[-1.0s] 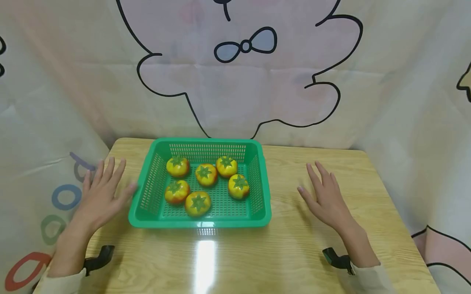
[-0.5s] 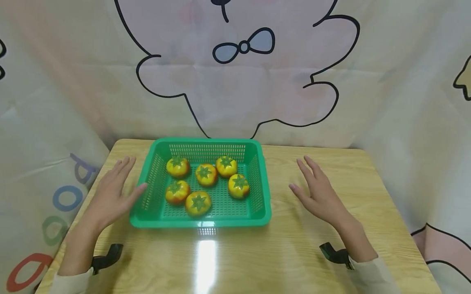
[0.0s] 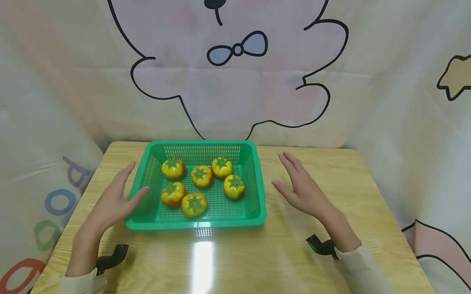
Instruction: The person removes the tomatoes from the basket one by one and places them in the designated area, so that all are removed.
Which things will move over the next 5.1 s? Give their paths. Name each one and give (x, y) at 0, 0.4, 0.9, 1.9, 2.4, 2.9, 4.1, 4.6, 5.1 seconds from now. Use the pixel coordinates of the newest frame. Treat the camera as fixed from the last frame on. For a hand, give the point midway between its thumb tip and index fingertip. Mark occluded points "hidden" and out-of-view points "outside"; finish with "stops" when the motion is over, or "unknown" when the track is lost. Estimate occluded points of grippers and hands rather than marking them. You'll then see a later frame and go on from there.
yellow-red tomato: (234, 187) (234, 187) (234, 187) (234, 187) (232, 186) (227, 188) (219, 184) (221, 178) (232, 169)
right hand: (281, 169) (268, 165) (248, 160) (229, 173) (233, 191) (224, 191) (217, 187) (219, 182) (230, 171)

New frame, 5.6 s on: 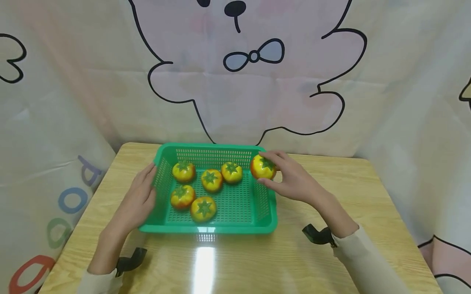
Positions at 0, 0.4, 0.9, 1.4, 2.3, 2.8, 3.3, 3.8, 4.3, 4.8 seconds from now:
yellow-red tomato: (263, 167) (274, 167) (281, 167) (284, 168) (281, 170) stops
right hand: (263, 168) (275, 167) (282, 166) (285, 168) (283, 168) (285, 169) (285, 169) (284, 169) (283, 161) (262, 159)

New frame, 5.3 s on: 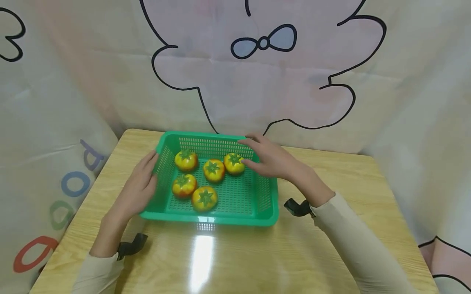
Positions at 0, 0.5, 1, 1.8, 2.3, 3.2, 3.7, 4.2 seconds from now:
yellow-red tomato: (235, 164) (235, 164) (234, 162) (233, 164) (234, 164) (237, 161) (240, 160) (246, 157)
right hand: (242, 154) (233, 158) (228, 161) (232, 164) (231, 165) (233, 161) (238, 161) (244, 158)

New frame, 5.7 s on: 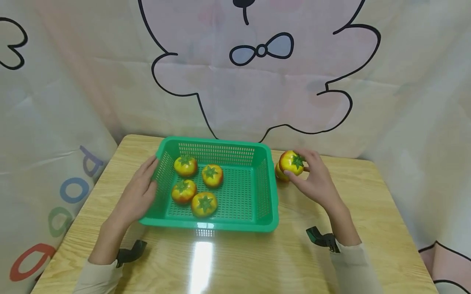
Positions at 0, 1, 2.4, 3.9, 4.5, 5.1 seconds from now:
yellow-red tomato: (291, 163) (309, 169) (306, 174) stops
right hand: (295, 163) (311, 166) (311, 171) (314, 169) (309, 166) (297, 168)

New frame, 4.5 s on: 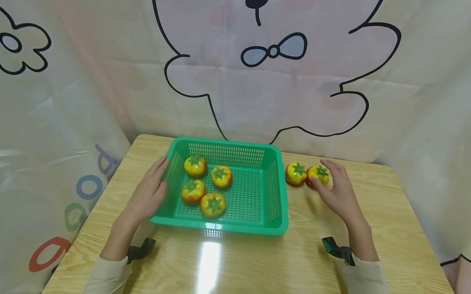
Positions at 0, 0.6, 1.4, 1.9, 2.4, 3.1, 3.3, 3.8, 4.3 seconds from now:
right hand: (321, 170) (308, 171) (289, 171) (273, 168) (257, 162) (232, 164) (223, 164) (217, 172) (217, 176)

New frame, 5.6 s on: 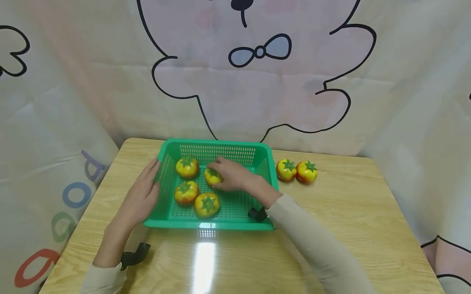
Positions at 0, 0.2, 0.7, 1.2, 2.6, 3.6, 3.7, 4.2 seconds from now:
yellow-red tomato: (214, 176) (215, 176) (216, 174) (221, 171) (244, 172) (279, 169) (284, 169) (301, 167)
right hand: (212, 178) (213, 176) (214, 175) (219, 173) (244, 174) (280, 171) (285, 171) (305, 168)

